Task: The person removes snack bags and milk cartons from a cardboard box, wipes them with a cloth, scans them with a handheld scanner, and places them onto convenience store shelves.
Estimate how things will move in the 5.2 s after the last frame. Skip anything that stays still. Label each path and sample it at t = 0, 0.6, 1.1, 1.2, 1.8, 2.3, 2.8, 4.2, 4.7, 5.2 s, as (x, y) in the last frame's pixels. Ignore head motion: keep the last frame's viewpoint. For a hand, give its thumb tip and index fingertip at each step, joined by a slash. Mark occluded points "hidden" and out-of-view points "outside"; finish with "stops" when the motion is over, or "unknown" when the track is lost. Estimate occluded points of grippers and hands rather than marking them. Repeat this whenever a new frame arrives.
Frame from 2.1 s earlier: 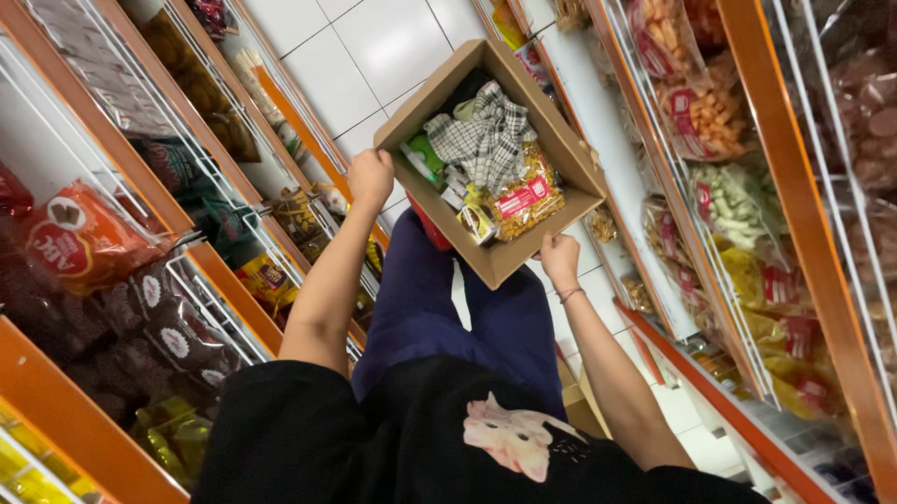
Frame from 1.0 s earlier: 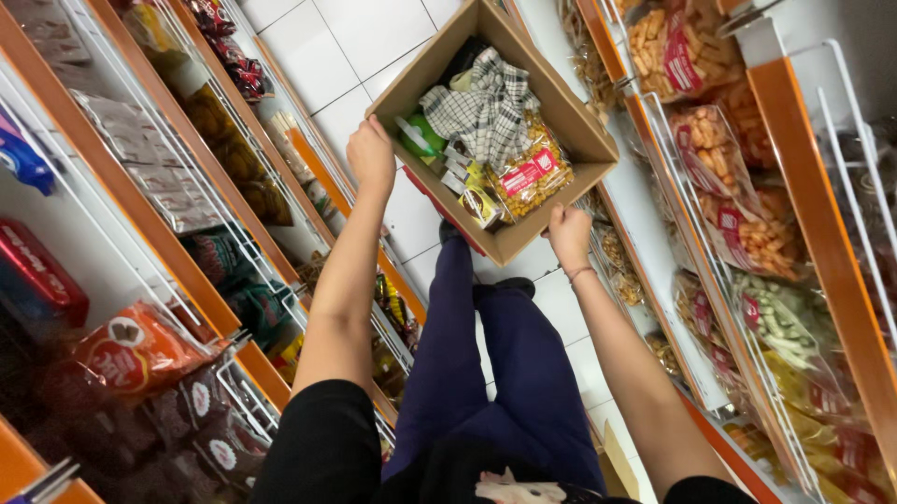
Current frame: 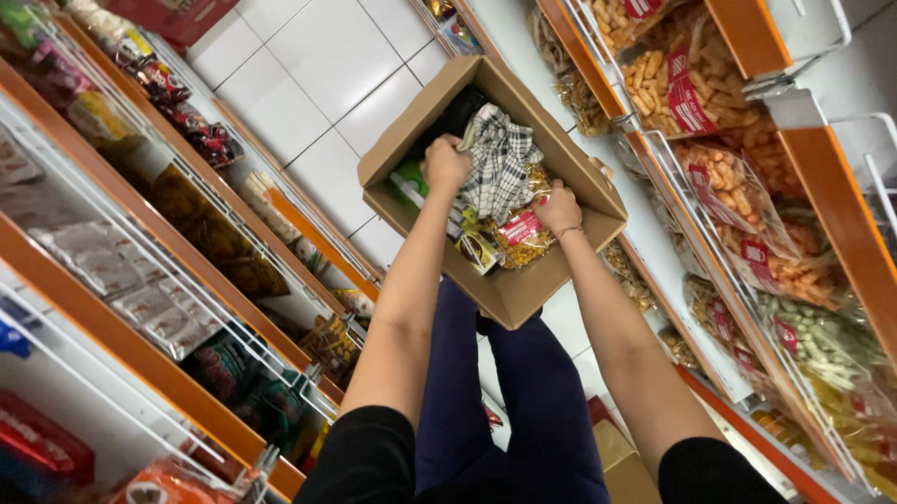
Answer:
pale green cloth: (474, 129) (465, 123) (467, 192) (495, 181) outside hidden outside outside outside (552, 246)
clear bag of yellow corn snacks with red label: (521, 227) (550, 223) (572, 241) (574, 244) (831, 448) outside outside (837, 384) (855, 321) (826, 197)
left hand: (466, 153)/(458, 141) (442, 119)/(435, 116) (447, 180)/(444, 146) (496, 223)/(486, 161) outside unknown
right hand: (534, 203)/(554, 186) (554, 217)/(577, 186) (599, 238)/(604, 223) (602, 248)/(594, 228) outside/(894, 370) outside unknown

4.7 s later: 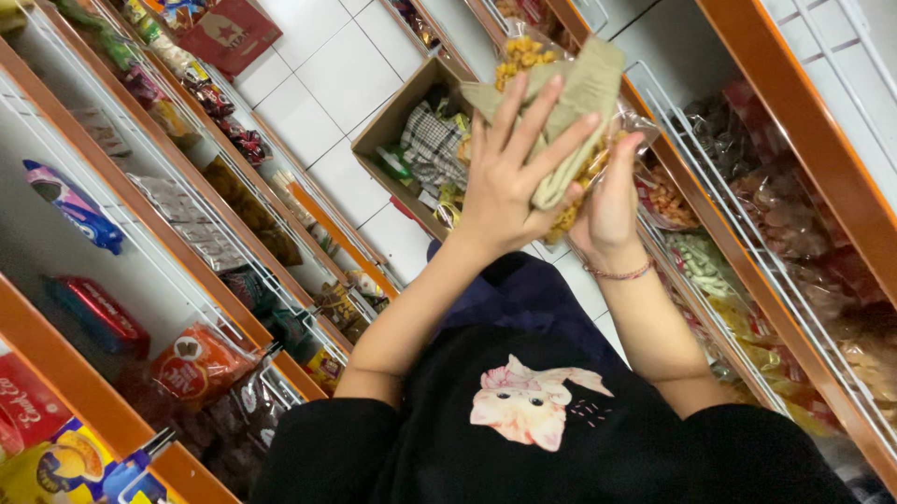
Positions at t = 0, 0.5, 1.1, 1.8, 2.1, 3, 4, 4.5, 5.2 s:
pale green cloth: (568, 112) (480, 186) (494, 180) stops
black and white plaid cloth: (432, 143) (432, 143) (429, 120) (441, 73) (426, 88) hidden hidden outside outside
clear bag of yellow corn snacks with red label: (561, 140) (581, 97) (539, 151) (524, 148) (498, 165) (443, 147) (435, 46) (456, 51) (470, 156)
left hand: (584, 187)/(591, 125) (486, 201)/(483, 179) (463, 157)/(414, 131) (473, 156)/(452, 128) (481, 151)/(448, 119) (409, 117)/(394, 53) (371, 134)/(300, 55) (410, 198)/(408, 175) (455, 80)/(442, 47)
right hand: (640, 133)/(588, 88) (698, 86)/(654, 42) (570, 150)/(559, 139) (541, 149)/(551, 111) (539, 151)/(511, 141) (483, 88)/(470, 58) (440, 67)/(516, 9) (536, 82)/(482, 54) (527, 148)/(511, 107)

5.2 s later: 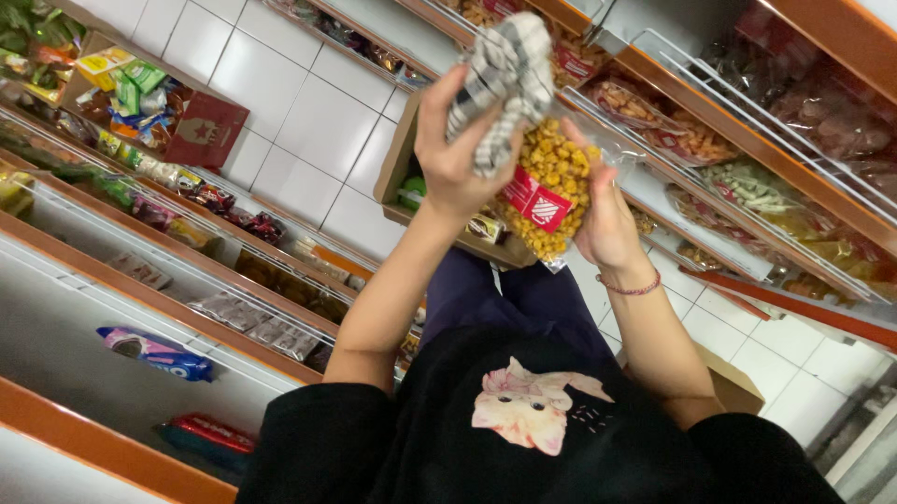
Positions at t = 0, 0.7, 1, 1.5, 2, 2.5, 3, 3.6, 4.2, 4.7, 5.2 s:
black and white plaid cloth: (505, 84) (461, 143) (467, 156) stops
clear bag of yellow corn snacks with red label: (547, 189) (555, 180) (559, 139) (611, 107) (700, 144) (823, 50) outside outside outside outside outside
left hand: (514, 128)/(496, 105) (483, 135)/(447, 123) (476, 155)/(515, 153) (581, 142)/(571, 58) (741, 172)/(846, 85) (814, 116)/outside (857, 13)/outside outside outside outside outside
right hand: (611, 167)/(565, 129) (615, 149)/(579, 132) (631, 133)/(596, 104) (790, 166)/(773, 79) (686, 192)/(716, 148) (852, 141)/outside outside outside outside outside outside

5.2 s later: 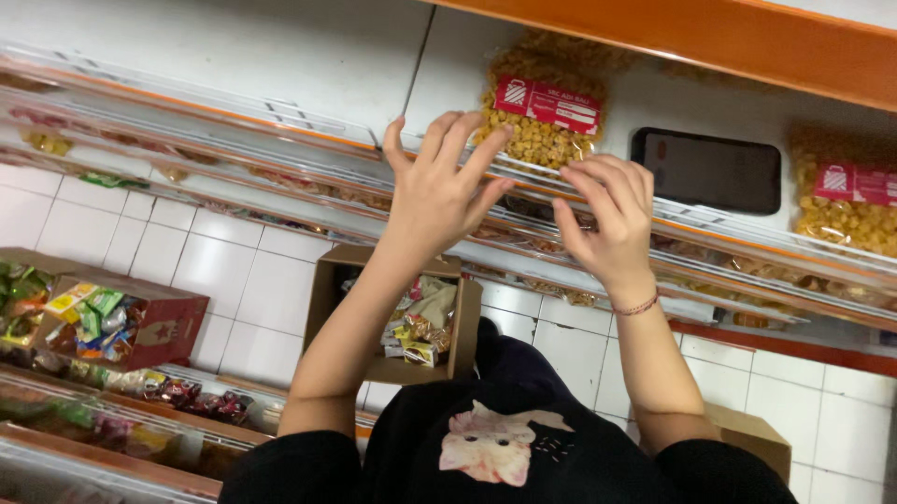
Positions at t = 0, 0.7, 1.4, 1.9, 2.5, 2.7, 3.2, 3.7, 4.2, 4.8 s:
black and white plaid cloth: (389, 294) (389, 294) (377, 287) (358, 317) (356, 316) stops
clear bag of yellow corn snacks with red label: hidden hidden hidden (407, 308) (391, 317) (379, 321) (359, 293) (404, 294) (473, 311) (561, 270)
left hand: (512, 179)/(502, 133) (340, 348)/(335, 349) (388, 299)/(375, 274) (371, 322)/(367, 318) (371, 323)/(366, 320) (364, 334)/(358, 314) (343, 322)/(327, 302) (356, 322)/(341, 277) (466, 324)/(487, 289) (542, 270)/(534, 228)
right hand: (557, 199)/(567, 174) (384, 290)/(376, 288) (409, 294)/(406, 294) (411, 299)/(402, 285) (392, 304)/(389, 303) (378, 309)/(374, 305) (392, 263)/(392, 259) (464, 268)/(451, 250) (468, 323)/(479, 271) (564, 290)/(575, 252)

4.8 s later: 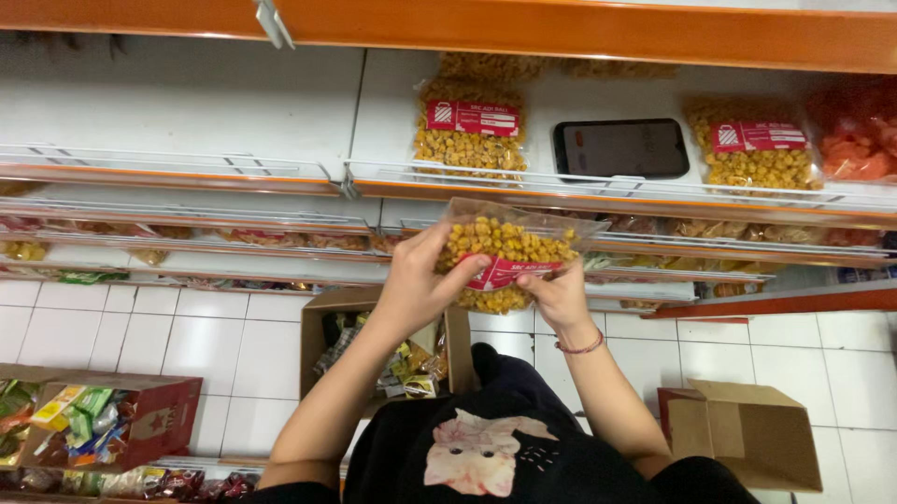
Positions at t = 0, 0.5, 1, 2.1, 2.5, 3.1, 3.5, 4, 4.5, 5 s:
clear bag of yellow corn snacks with red label: (507, 259) (501, 252) (497, 210) (478, 153) (482, 139) (483, 132) stops
left hand: (484, 258)/(469, 222) (483, 238)/(459, 211) (468, 271)/(447, 209) (444, 181)/(407, 146) (444, 159)/(425, 139) (445, 147)/(435, 134) (441, 171)/(445, 145) (445, 171)/(445, 140) (420, 177)/(432, 151) (392, 247)/(385, 221)
right hand: (519, 280)/(523, 245) (508, 268)/(510, 225) (499, 255)/(499, 238) (528, 201)/(540, 179) (531, 181)/(539, 164) (532, 164)/(535, 153) (532, 179)/(510, 160) (518, 180)/(511, 167) (510, 179)/(506, 170) (497, 222)/(496, 215)

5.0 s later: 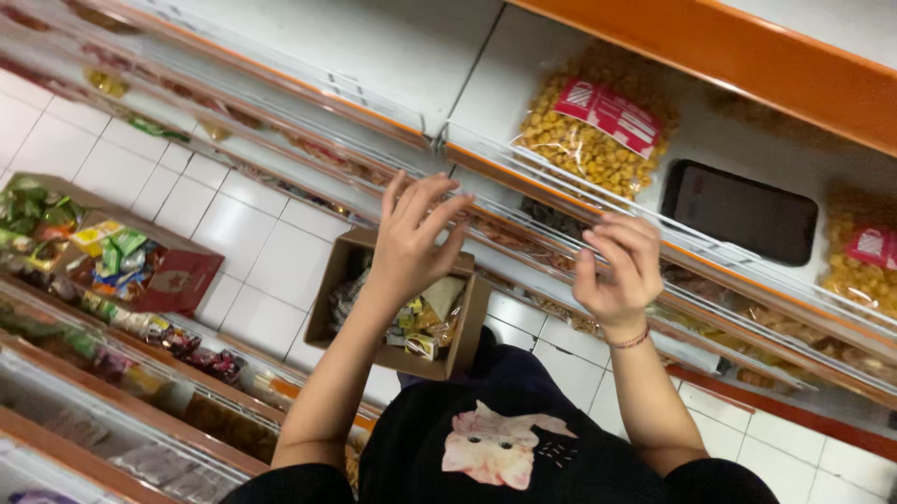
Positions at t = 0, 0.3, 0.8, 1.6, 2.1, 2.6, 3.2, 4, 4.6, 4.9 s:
pale green cloth: (443, 295) (443, 295) (443, 295) (435, 298) (433, 293) (427, 286) hidden hidden hidden hidden
clear bag of yellow corn snacks with red label: hidden hidden (399, 320) (453, 329) (447, 324) (424, 314) (404, 303) (426, 268) (458, 282) (465, 305)
left hand: (462, 223)/(468, 196) (385, 290)/(383, 272) (369, 318)/(364, 307) (433, 322)/(435, 318) (429, 321)/(432, 319) (412, 312)/(411, 310) (343, 289)/(316, 264) (404, 320)/(394, 273) (381, 299)/(403, 253) (427, 340)/(436, 283)
right hand: (583, 241)/(586, 235) (482, 270)/(479, 264) (415, 273)/(408, 270) (424, 288)/(418, 285) (426, 288)/(421, 286) (429, 322)/(416, 297) (421, 297)/(413, 287) (459, 297)/(471, 244) (457, 321)/(476, 294) (470, 341)/(503, 303)

